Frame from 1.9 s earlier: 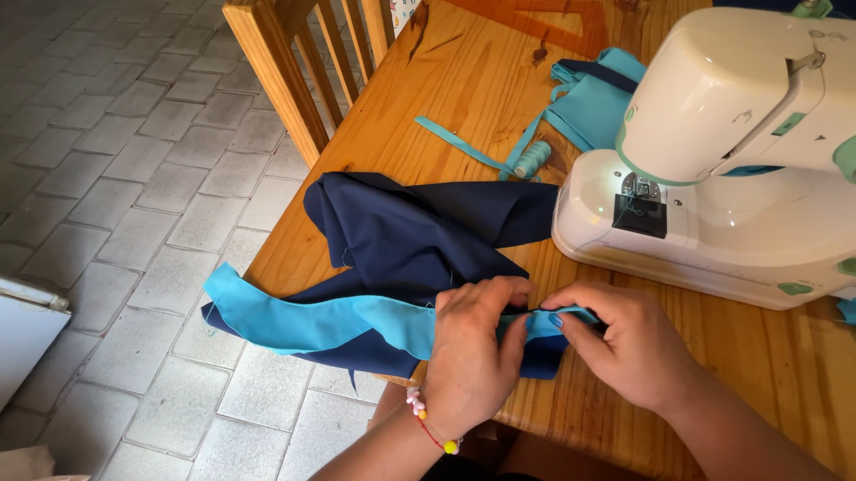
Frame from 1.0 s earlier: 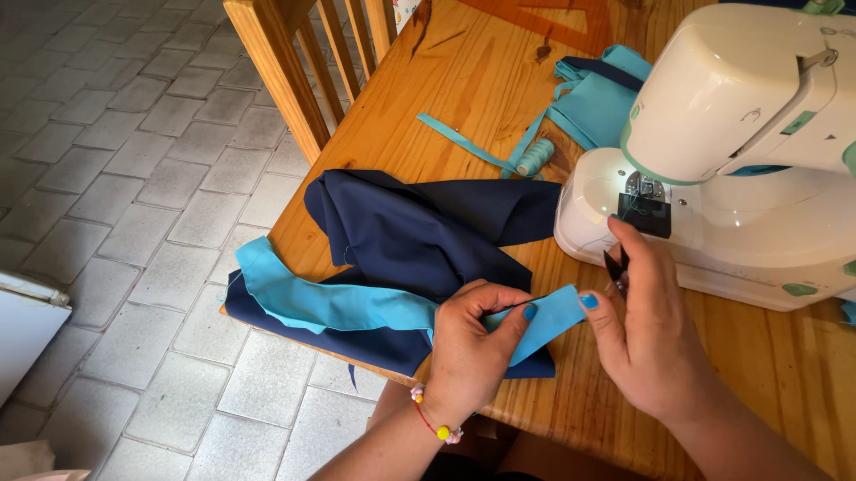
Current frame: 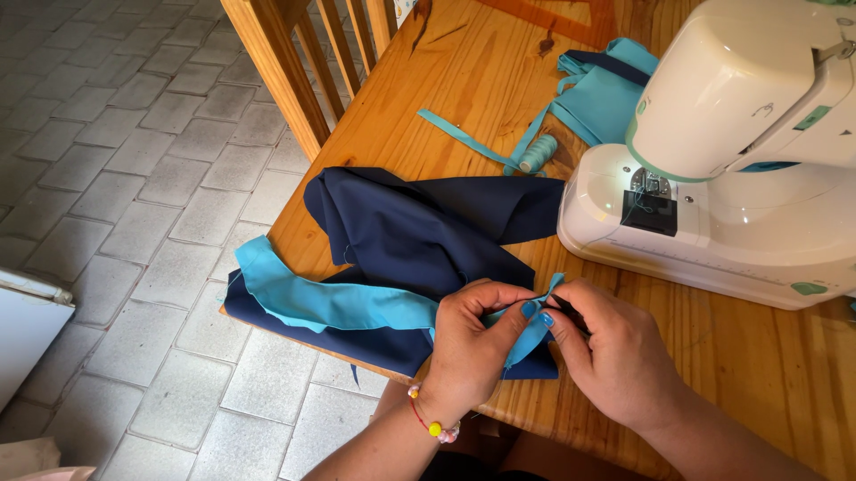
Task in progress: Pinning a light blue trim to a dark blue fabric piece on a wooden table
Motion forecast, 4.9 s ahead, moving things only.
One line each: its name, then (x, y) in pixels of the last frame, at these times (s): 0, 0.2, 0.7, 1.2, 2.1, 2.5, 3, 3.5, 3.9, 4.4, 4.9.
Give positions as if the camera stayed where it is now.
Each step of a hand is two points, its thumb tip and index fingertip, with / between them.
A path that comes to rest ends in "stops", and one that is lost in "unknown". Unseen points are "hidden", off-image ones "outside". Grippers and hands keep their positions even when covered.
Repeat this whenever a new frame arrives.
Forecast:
small black thread snips: (572, 313) (572, 313) (572, 313) (572, 315) (572, 316) (602, 309) (588, 318) (585, 327) (583, 334) (603, 323) (588, 343)
right hand: (552, 315)/(557, 303) (553, 314)/(556, 303) (552, 314)/(556, 305) (552, 315)/(556, 306) (552, 317)/(559, 308) (573, 307)/(576, 300) (573, 305)/(557, 306) (578, 311)/(548, 304) (596, 317)/(560, 313) (560, 311)/(566, 299) (585, 314)/(555, 318)

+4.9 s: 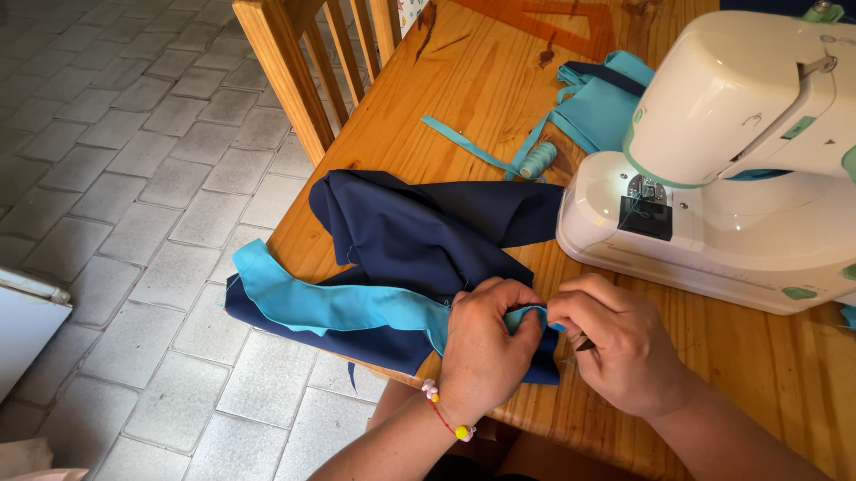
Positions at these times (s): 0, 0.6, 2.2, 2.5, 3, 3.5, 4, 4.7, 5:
dark blue fabric piece: (411, 254) (411, 254) (407, 250) (395, 241) (433, 242) (425, 248) (415, 257) (425, 249) (430, 260)
light blue trim strip: (377, 309) (379, 309) (462, 274) (491, 287) (416, 317) (421, 337) (463, 294) (479, 299) (505, 295)
small black thread snips: (584, 342) hidden hidden (389, 311) (467, 297) (479, 314) (457, 381) (467, 370) (559, 374)
left hand: (530, 315)/(539, 312) (541, 326)/(548, 328) (294, 331)/(299, 347) (359, 349)/(368, 360) (97, 453)/(109, 437) (370, 343)/(381, 345) (372, 364)/(394, 359) (398, 379)/(418, 364) (402, 384)/(436, 386)

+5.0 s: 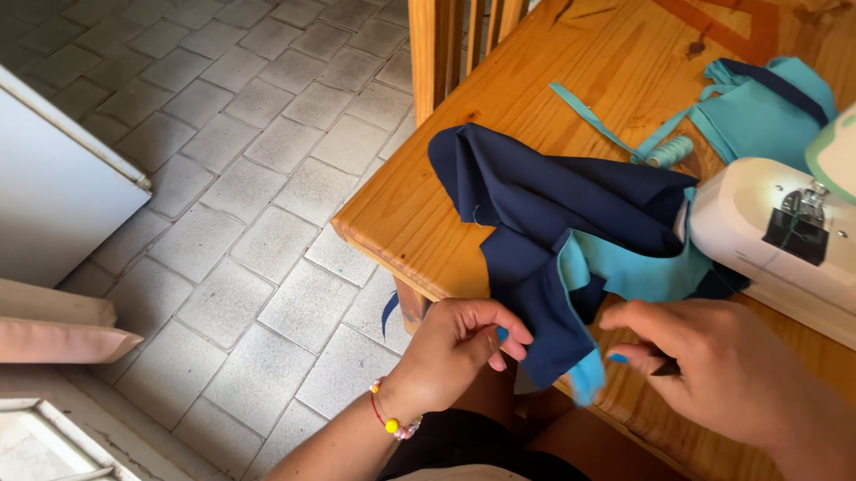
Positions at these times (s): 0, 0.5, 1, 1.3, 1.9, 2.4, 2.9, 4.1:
dark blue fabric piece: (555, 220) (569, 205) (574, 207) (565, 207) (584, 205) (580, 205) (572, 205) (573, 208)
light blue trim strip: (629, 274) (654, 273) (644, 273) (634, 272) (653, 271) (648, 275) (639, 274) (661, 279)
small black thread snips: (665, 365) (740, 445) (744, 374) (693, 368) (762, 351) (797, 335) (694, 367) (693, 384)
left hand: (493, 332)/(529, 342) (631, 313)/(615, 325) (639, 329)/(626, 338) (636, 334)/(631, 340) (672, 346)/(674, 354) (636, 314)/(630, 324) (650, 332)/(650, 333) (646, 311)/(656, 320)
right hand: (639, 348)/(612, 337) (730, 394)/(724, 397) (693, 364)/(670, 342) (657, 357)/(644, 353) (719, 347)/(704, 356) (751, 307)/(750, 303) (659, 346)/(646, 326) (670, 340)/(683, 357)

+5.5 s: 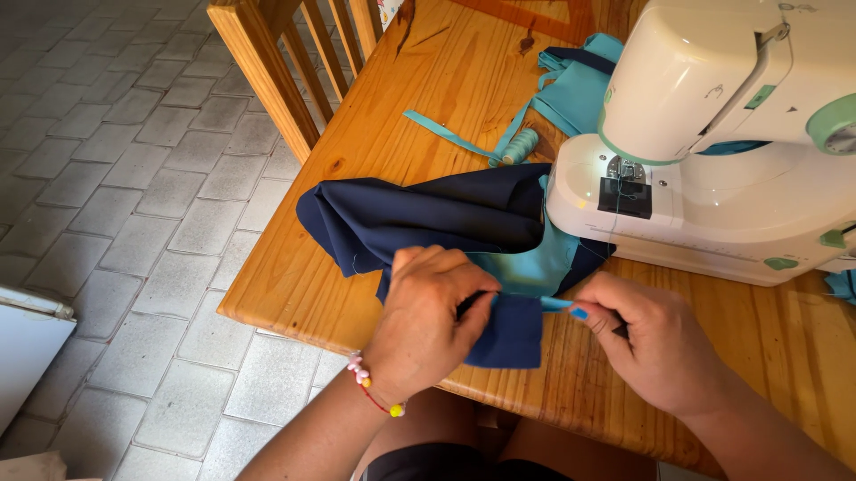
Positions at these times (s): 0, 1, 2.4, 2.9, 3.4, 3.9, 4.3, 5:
dark blue fabric piece: (428, 227) (447, 275) (410, 257) (414, 260) (444, 277) (468, 287) (410, 261) (410, 259)
light blue trim strip: (528, 270) (399, 237) (335, 246) (336, 248) (332, 256) (335, 241) stops
small black thread snips: (619, 327) (646, 298) (643, 321) (624, 327) (627, 335) (632, 322) (657, 312) (637, 315)
left hand: (488, 292)/(494, 297) (373, 230)/(360, 242) (557, 291)/(555, 295) (559, 298)/(561, 301) (489, 269)/(494, 280) (456, 240)/(484, 204) (587, 288)/(590, 288) (545, 278)/(541, 294)
right hand: (583, 307)/(583, 315) (607, 284)/(622, 302) (605, 303)/(624, 316) (589, 302)/(588, 312) (601, 303)/(601, 317) (596, 300)/(597, 304) (623, 296)/(609, 273) (621, 297)/(642, 321)

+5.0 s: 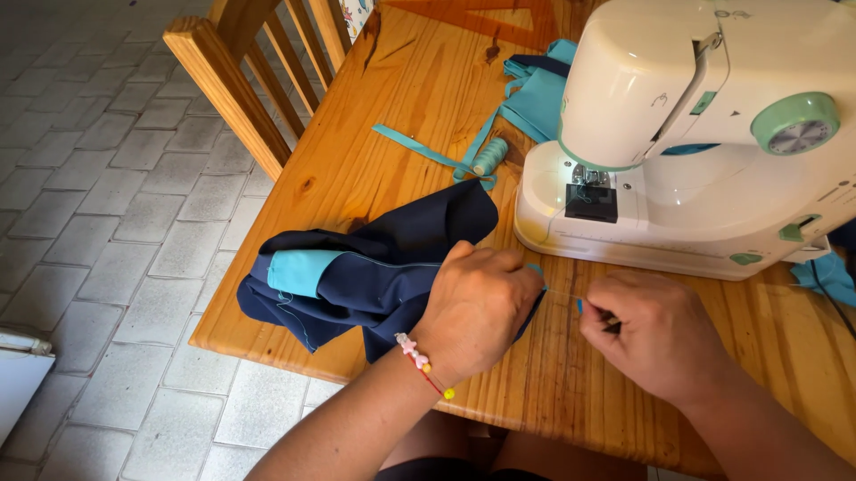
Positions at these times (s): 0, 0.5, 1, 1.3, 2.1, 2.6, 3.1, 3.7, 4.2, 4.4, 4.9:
dark blue fabric piece: (381, 281) (382, 280) (382, 282) (383, 282) (382, 282) (421, 303) (380, 275) stops
light blue trim strip: (301, 271) (303, 273) (302, 274) (302, 273) (302, 271) (288, 272) (299, 256) (292, 267) (307, 257) (319, 251) (309, 259)
small black thread snips: (610, 323) (618, 305) (587, 335) (588, 336) (584, 352) (596, 348) (597, 340) (599, 344) (613, 337) (611, 321) (579, 338)
left hand: (518, 291)/(514, 308) (545, 307)/(544, 316) (534, 317)/(538, 311) (526, 318)/(536, 319) (509, 317)/(519, 319) (395, 271)/(411, 271) (550, 319)/(553, 317) (514, 302)/(510, 322) (543, 320)/(541, 321) (532, 317)/(536, 313) (521, 321)/(520, 323)
right hand: (593, 305)/(615, 329) (581, 305)/(566, 316) (561, 316)/(590, 338) (551, 317)/(579, 335) (567, 322)/(591, 351) (578, 321)/(598, 344) (564, 322)/(584, 336) (587, 321)/(606, 346) (565, 351)/(555, 366) (559, 315)/(548, 324) (549, 322)/(539, 318)

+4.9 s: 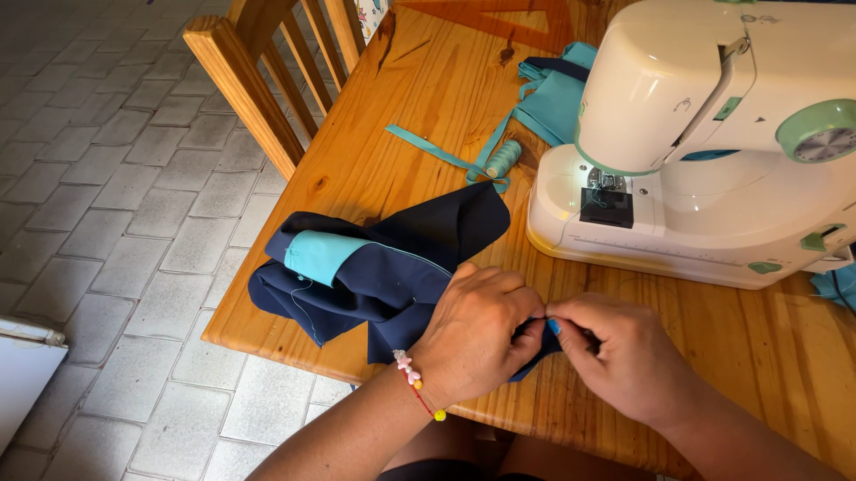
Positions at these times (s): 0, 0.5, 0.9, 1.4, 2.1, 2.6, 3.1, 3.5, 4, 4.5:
dark blue fabric piece: (395, 275) (389, 278) (386, 276) (412, 290) (393, 281) (434, 300) (420, 296) (399, 285) (397, 275) (393, 278)
small black thread snips: (590, 341) (584, 349) (593, 345) (599, 344) (603, 342) (602, 342) (616, 334) (619, 331) (646, 313) (602, 342)
left hand: (532, 322)/(531, 324) (502, 315)/(505, 321) (463, 282)/(463, 296) (459, 284)/(450, 290) (494, 298)/(492, 310) (443, 280)/(453, 276) (294, 221)/(304, 215) (564, 332)/(563, 311) (559, 306)/(541, 316) (550, 318)/(550, 318)
right hand: (560, 323)/(549, 319) (562, 329)/(562, 342) (570, 328)/(572, 343) (573, 326)/(576, 343) (577, 328)/(576, 343) (577, 332)/(586, 350) (577, 324)/(579, 339) (581, 320)/(566, 307) (610, 297)/(590, 307) (567, 321)/(584, 334)

